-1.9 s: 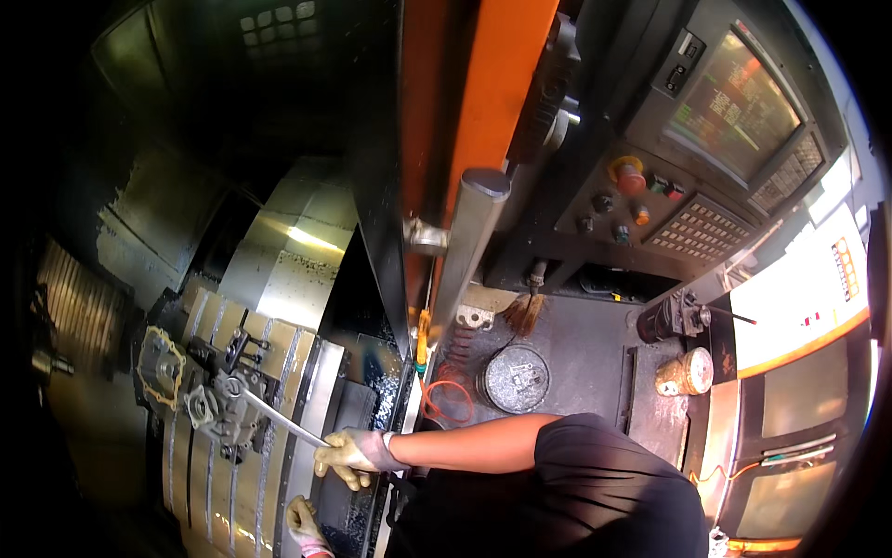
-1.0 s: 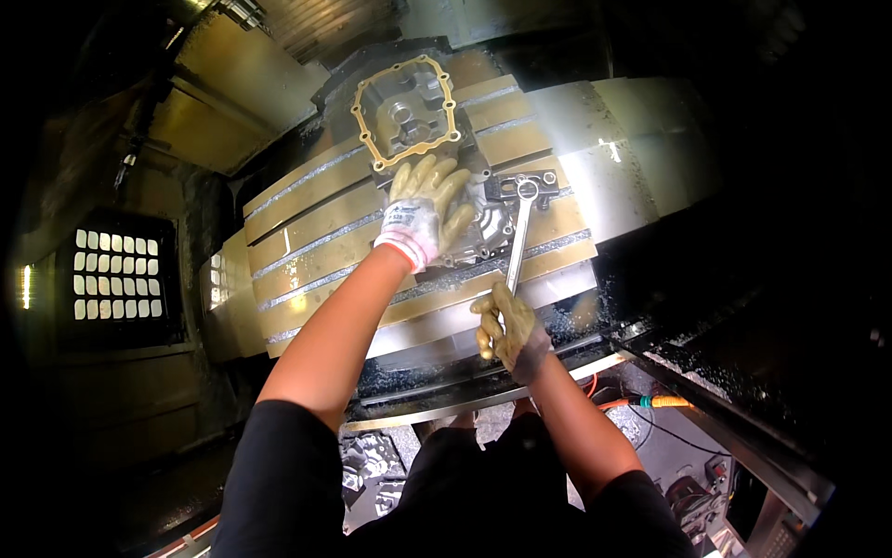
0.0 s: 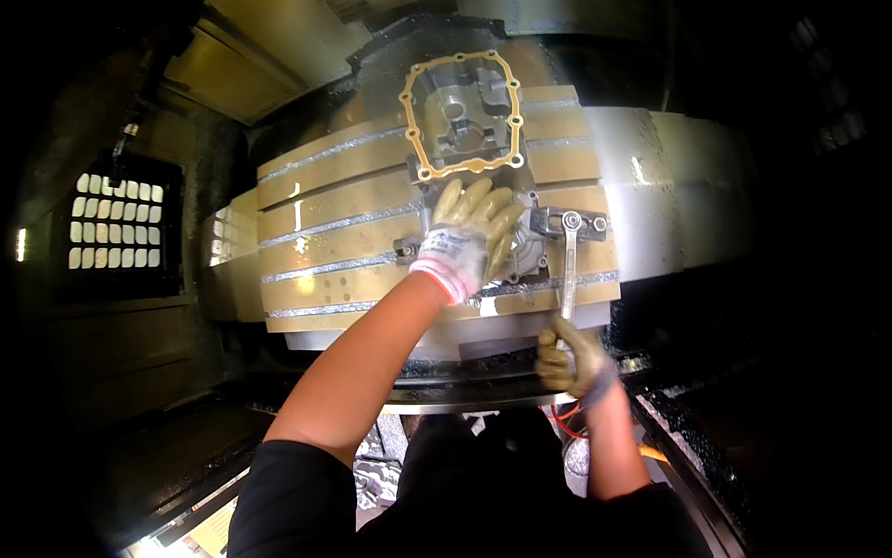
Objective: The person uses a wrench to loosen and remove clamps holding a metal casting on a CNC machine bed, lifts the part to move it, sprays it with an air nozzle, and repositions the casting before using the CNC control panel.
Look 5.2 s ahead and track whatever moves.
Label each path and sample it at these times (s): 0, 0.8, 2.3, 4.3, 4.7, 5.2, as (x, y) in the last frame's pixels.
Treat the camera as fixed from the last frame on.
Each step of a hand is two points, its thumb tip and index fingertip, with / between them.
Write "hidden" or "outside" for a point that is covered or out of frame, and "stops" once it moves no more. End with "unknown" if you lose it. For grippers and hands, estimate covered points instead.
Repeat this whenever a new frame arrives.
silver combination wrench: (569, 283) (649, 182) (365, 248) (421, 217) (370, 208) (455, 222)
left hand: (500, 237)/(518, 205) (504, 241)/(521, 210) (373, 253)/(366, 243) (436, 215)/(436, 235) (376, 200)/(388, 217) (455, 189)/(491, 199)
right hand: (557, 318)/(551, 341) (702, 178)/(690, 192) (440, 210)/(465, 159) (447, 214)/(465, 166) (438, 210)/(468, 163) (524, 272)/(506, 273)

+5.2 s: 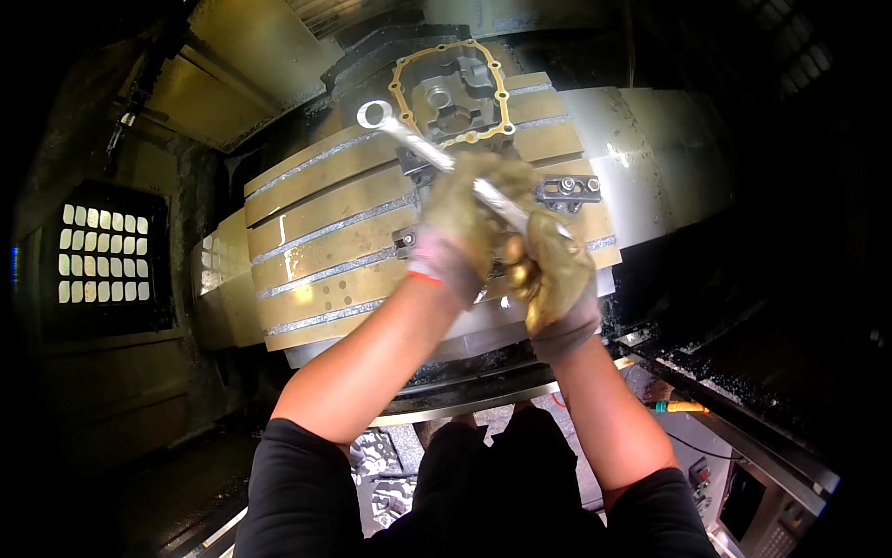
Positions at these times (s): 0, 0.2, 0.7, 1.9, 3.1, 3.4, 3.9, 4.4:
silver combination wrench: (467, 177) (572, 146) (563, 138) hidden (332, 276) (342, 269) (342, 261) (342, 261)
long black strap clamp: (569, 188) (569, 188) (569, 188) (569, 188) (558, 185) (557, 184) (569, 205) (565, 223)
short black strap clamp: (406, 241) (406, 241) (406, 241) (406, 241) (406, 241) (406, 241) (419, 228) hidden
left hand: (463, 148)/(495, 160) (485, 120)/(512, 121) (406, 105)/(387, 100) (406, 102)/(389, 100) (335, 301)/(328, 305) (352, 298)/(334, 290) (424, 225)/(410, 234) (469, 236)/(458, 189)
right hand: (539, 217)/(521, 225) (643, 173)/(627, 177) (607, 127)/(600, 132) (507, 78)/(498, 81) (569, 158)/(594, 151) (571, 183)/(565, 152) (563, 212)/(586, 197) (522, 135)/(521, 114)

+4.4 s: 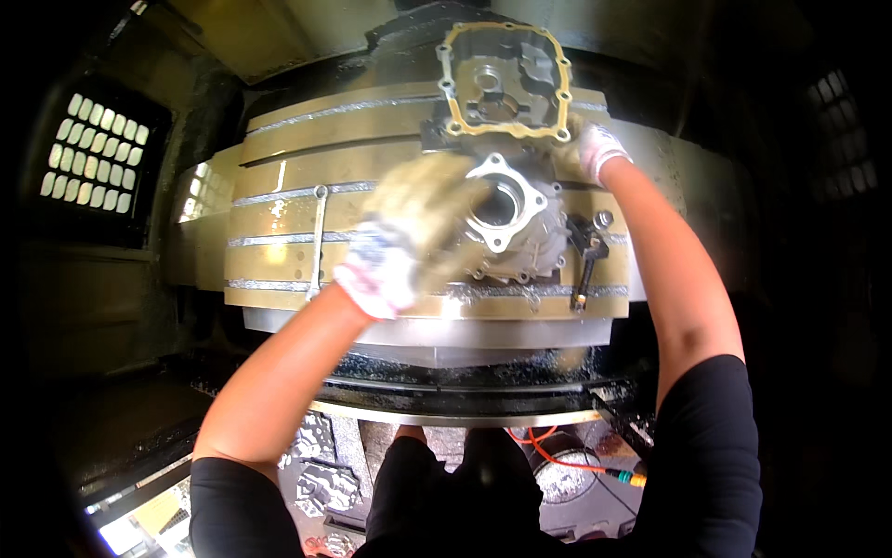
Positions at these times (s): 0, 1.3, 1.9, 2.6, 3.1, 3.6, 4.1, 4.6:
metal casting with round flange: (509, 220) (509, 220) (509, 220) (491, 221) (374, 377) (338, 457) (535, 527) (563, 473)
black block clamp: hidden (454, 138) (438, 139) (426, 143) stops
left hand: (478, 245)/(483, 185) (453, 155)/(450, 115) (427, 169)/(426, 121) (321, 463)/(333, 472) (281, 399)/(310, 383) (347, 430)/(350, 386) (446, 503)/(450, 489) (283, 517)/(276, 523)
right hand: (562, 147)/(566, 126) (517, 103)/(523, 73) (524, 104)/(529, 77) (527, 184)/(546, 202) (368, 323)/(379, 328) (495, 464)/(491, 455) (538, 529)/(528, 518) (563, 470)/(555, 469)

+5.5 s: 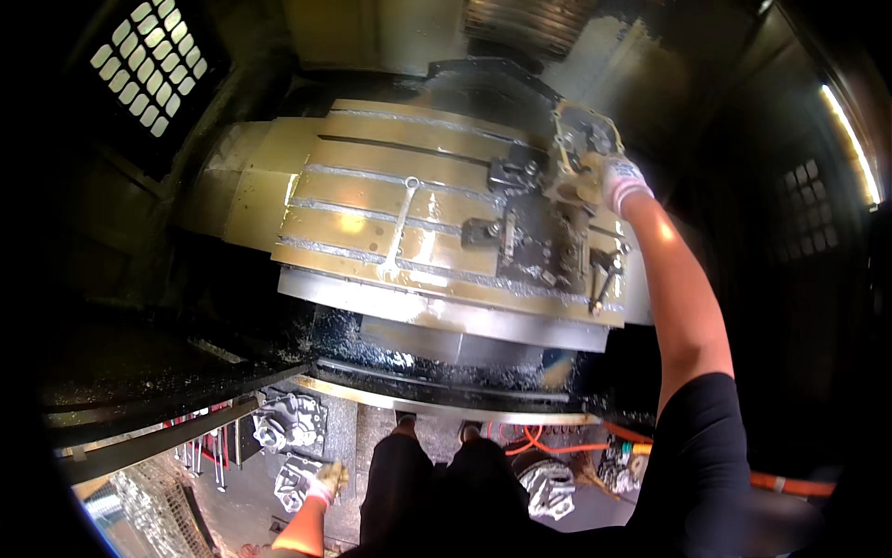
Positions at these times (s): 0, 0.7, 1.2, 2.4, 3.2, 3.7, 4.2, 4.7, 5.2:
open metal housing with gold rim: (585, 146) (600, 236) (674, 370) (497, 383) (478, 382) stops
bright metal casting with round flange: (295, 484) (295, 484) (295, 484) (295, 484) (294, 494) (301, 509) outside outside outside
left hand: (339, 463)/(347, 473) (430, 320)/(454, 308) (664, 358)/(637, 328) outside (306, 487)/(303, 488) (320, 497)/(332, 499) (261, 520)/(277, 519) (475, 527)/(470, 533) (434, 541)/(446, 545)
right hand: (579, 191)/(587, 167) (610, 258)/(599, 248) (599, 443)/(614, 430) (508, 391)/(508, 389) (496, 456)/(509, 448) (325, 506)/(334, 495) outside/(379, 556) (538, 488)/(528, 482) (569, 437)/(555, 439)

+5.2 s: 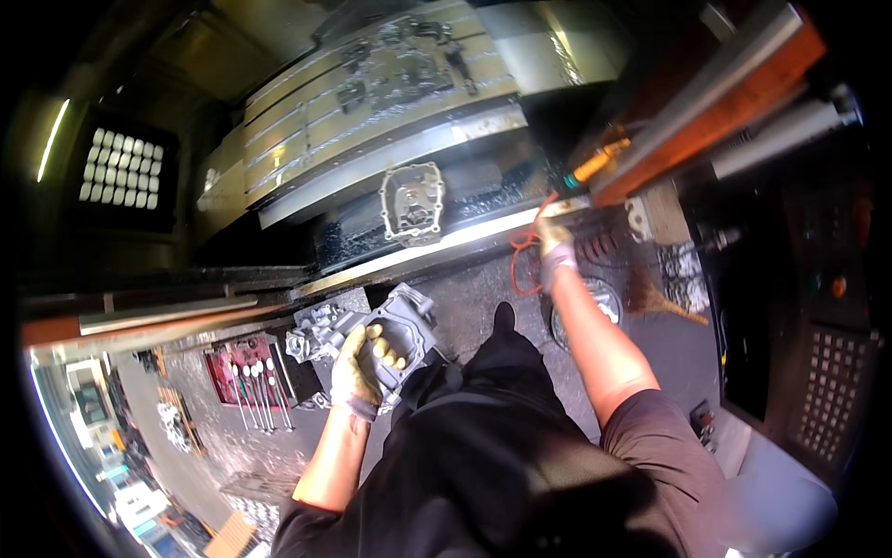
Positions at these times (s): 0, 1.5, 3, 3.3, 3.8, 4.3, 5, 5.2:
bright metal casting with round flange: (390, 339) (321, 433) (360, 447) (380, 456) (392, 465) (373, 457) (356, 448) (354, 441)
orange air nozzle with hose: (599, 160) (383, 254) (417, 37) (414, 18) (446, 38) (400, 150) (458, 208) (469, 178)
left hand: (357, 323)/(379, 332) (314, 414)/(321, 421) (338, 467)/(347, 449) (360, 478)/(368, 460) (376, 480)/(382, 463) (357, 467)/(366, 453) (335, 451)/(346, 440) (335, 448)/(345, 437)
right hand: (539, 218)/(532, 229) (407, 240)/(436, 234) (438, 47)/(444, 72) (437, 19)/(438, 43) (476, 33)/(463, 59) (429, 152)/(440, 167) (487, 205)/(487, 218) (494, 180)/(494, 198)

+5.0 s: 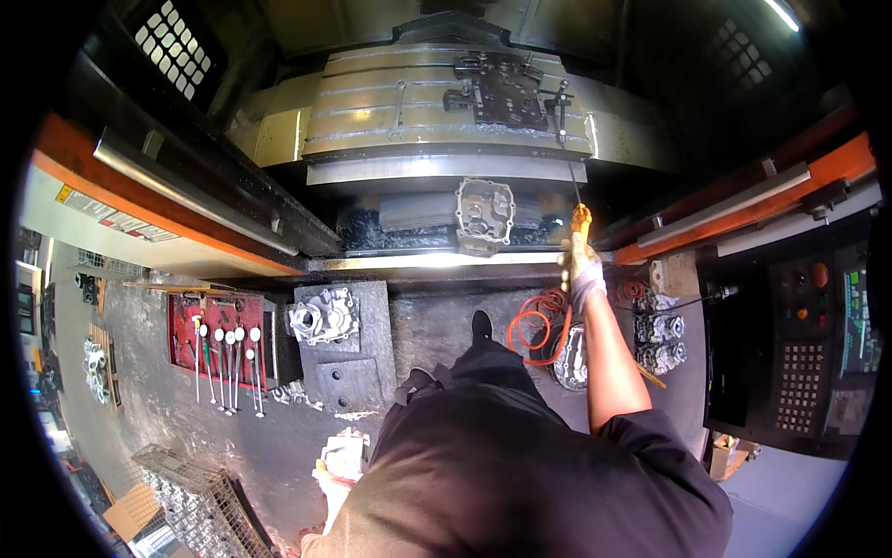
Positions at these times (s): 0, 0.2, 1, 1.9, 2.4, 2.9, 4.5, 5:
bright metal casting with round flange: (346, 456) (347, 449) (348, 446) (347, 457) (375, 477) (385, 485) (345, 474) (362, 480)
orange air nozzle with hose: (580, 225) (587, 208) (578, 196) (562, 179) (579, 115) (558, 60) (568, 248) (523, 263)
left hand: (316, 457)/(330, 447) (319, 453)/(331, 443) (316, 455)/(332, 439) (313, 466)/(330, 452) (346, 496)/(355, 477) (358, 509)/(365, 494) (321, 482)/(333, 472) (331, 487)/(346, 471)
right hand: (576, 232)/(564, 243) (584, 215)/(572, 229) (576, 205)/(569, 224) (565, 190)/(553, 204) (581, 120)/(572, 139) (557, 56)/(557, 78) (564, 266)/(558, 278) (522, 274)/(532, 288)

